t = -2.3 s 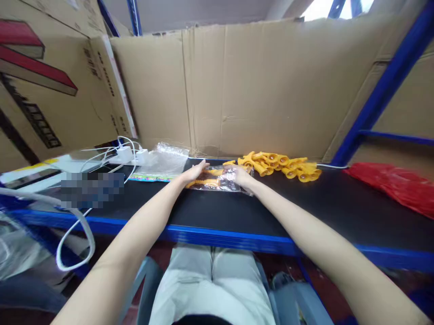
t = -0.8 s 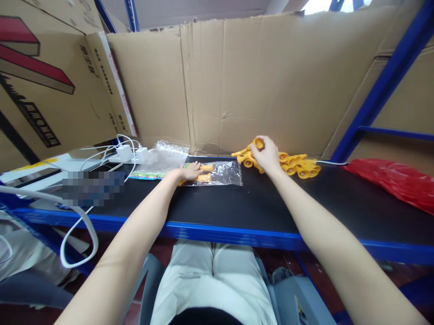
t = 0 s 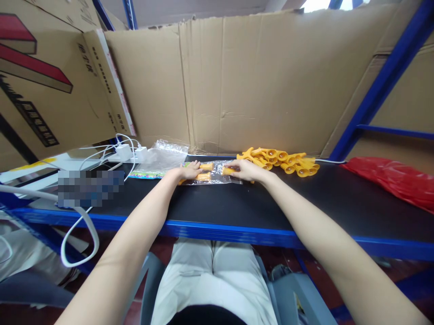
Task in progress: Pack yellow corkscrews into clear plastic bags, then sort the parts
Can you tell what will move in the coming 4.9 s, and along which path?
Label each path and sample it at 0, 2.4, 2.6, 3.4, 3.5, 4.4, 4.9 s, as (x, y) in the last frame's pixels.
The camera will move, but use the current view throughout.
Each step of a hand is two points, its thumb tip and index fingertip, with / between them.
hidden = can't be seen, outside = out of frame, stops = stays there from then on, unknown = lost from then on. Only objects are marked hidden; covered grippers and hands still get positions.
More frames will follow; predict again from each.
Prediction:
yellow corkscrew: (231, 171) (218, 169) stops
left hand: (203, 168)/(201, 162) (207, 160)/(207, 157) (206, 164)/(206, 161) (210, 169)/(208, 171) (210, 170)/(208, 172) (210, 171)/(207, 171) (208, 169)/(205, 170)
right hand: (232, 174)/(223, 167) (234, 171)/(233, 166) (229, 171)/(232, 166) (225, 179)/(218, 176) (225, 180)/(216, 173) (235, 170)/(228, 166) (250, 166)/(247, 159)

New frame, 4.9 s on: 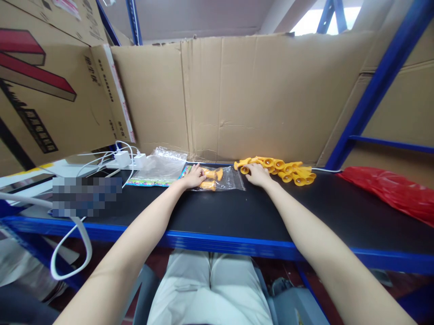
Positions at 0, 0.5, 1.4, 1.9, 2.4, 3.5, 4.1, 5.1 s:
yellow corkscrew: (245, 169) (242, 168) (235, 169) (227, 174) (220, 180) (212, 177) stops
yellow corkscrew: hidden hidden hidden hidden (241, 165) (241, 165) (242, 167) (236, 178)
left hand: (206, 177)/(203, 178) (206, 177)/(203, 178) (207, 176)/(203, 178) (205, 171)/(203, 174) (202, 164)/(203, 166) (204, 172)/(202, 175) stops
right hand: (248, 174)/(245, 167) (252, 171)/(248, 167) (240, 164)/(240, 163) unknown

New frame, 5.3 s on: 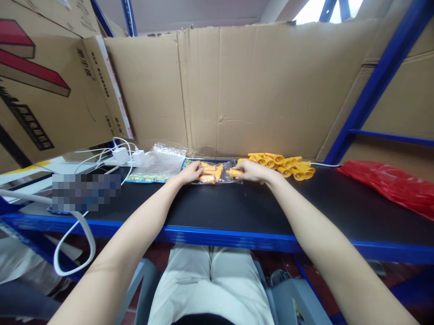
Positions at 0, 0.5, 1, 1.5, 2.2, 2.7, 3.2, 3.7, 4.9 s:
yellow corkscrew: (236, 172) (229, 171) (219, 171) (219, 172) hidden hidden hidden hidden hidden
left hand: (203, 169)/(201, 171) (207, 171)/(208, 170) (209, 169)/(208, 171) (208, 166)/(207, 170) (212, 168)/(209, 165) (213, 170)/(212, 170) (215, 168)/(214, 169) (205, 167)/(205, 164) unknown
right hand: (237, 179)/(233, 177) (227, 178)/(223, 171) (230, 185)/(223, 164) (227, 183)/(220, 177) (225, 180)/(218, 174) (228, 179)/(230, 179) (218, 176)/(218, 176) (224, 169)/(227, 171) (238, 164)/(238, 167)

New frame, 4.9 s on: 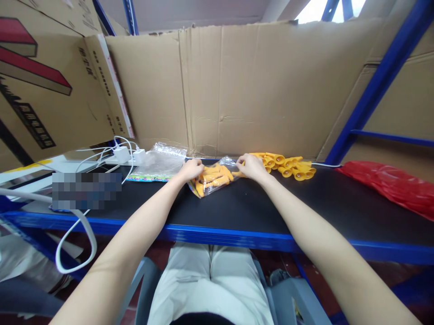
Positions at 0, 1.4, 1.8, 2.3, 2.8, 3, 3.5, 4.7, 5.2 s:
clear plastic bag with colorful header: (213, 178) (216, 187) (218, 190) (217, 190) (217, 189) (217, 189) (220, 197) (342, 167) (321, 168)
right hand: (238, 164)/(238, 167) (236, 166)/(235, 166) (235, 168)/(234, 168) (239, 175)/(238, 172) (234, 171)/(239, 178) (227, 170)/(236, 172) (222, 174)/(220, 178) (337, 157)/(355, 156) (312, 158)/(334, 149)

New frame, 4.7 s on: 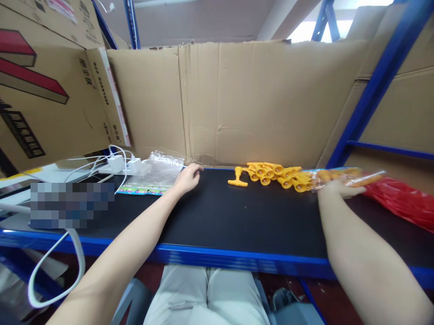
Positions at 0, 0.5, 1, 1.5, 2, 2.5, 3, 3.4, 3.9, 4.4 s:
clear plastic bag with colorful header: (342, 179) (321, 180) (317, 180) (318, 179) (320, 182) stops
clear plastic bag with colorful header: hidden hidden hidden (152, 173) (159, 174) (158, 172) (162, 166) (194, 148) (189, 176) (183, 176)
left hand: (197, 173)/(203, 172) (197, 173)/(203, 172) (197, 173)/(203, 172) (186, 173)/(189, 167) (183, 185)/(186, 178) (177, 181)/(181, 176) (173, 168)/(179, 158) (186, 164)/(200, 158) (184, 179)/(193, 180) (187, 181)/(189, 182)
right hand: (336, 169)/(354, 168) (311, 169)/(333, 161) (313, 178)/(326, 176) (322, 173)/(329, 169) (261, 158)/(257, 151) (227, 184)/(225, 184) (228, 184)/(226, 184) (234, 183)/(224, 181) (237, 182)/(225, 180) (233, 184)/(225, 180)

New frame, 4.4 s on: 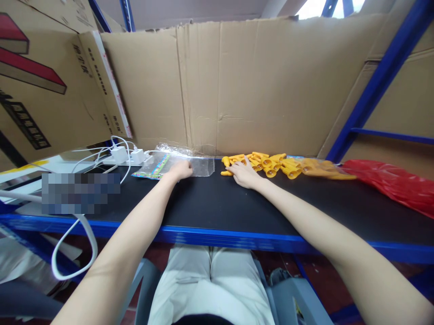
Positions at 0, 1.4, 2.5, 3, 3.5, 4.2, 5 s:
yellow corkscrew: (229, 169) (222, 179) (220, 174) (220, 172) (210, 176) (205, 161) (207, 173)
clear plastic bag with colorful header: (185, 166) (182, 166) (181, 167) (187, 168) (192, 169) (197, 156) (222, 168)
left hand: (190, 171)/(192, 172) (190, 171)/(189, 172) (205, 177)/(202, 176) (212, 175)/(210, 177) (185, 160)/(183, 157) (172, 156)/(175, 148) (195, 164)/(198, 160)
right hand: (234, 173)/(226, 170) (228, 181)/(231, 180) (228, 179)/(229, 177) (224, 177)/(222, 172) (220, 184)/(218, 177) (217, 170)/(214, 161) (218, 180)/(218, 173)

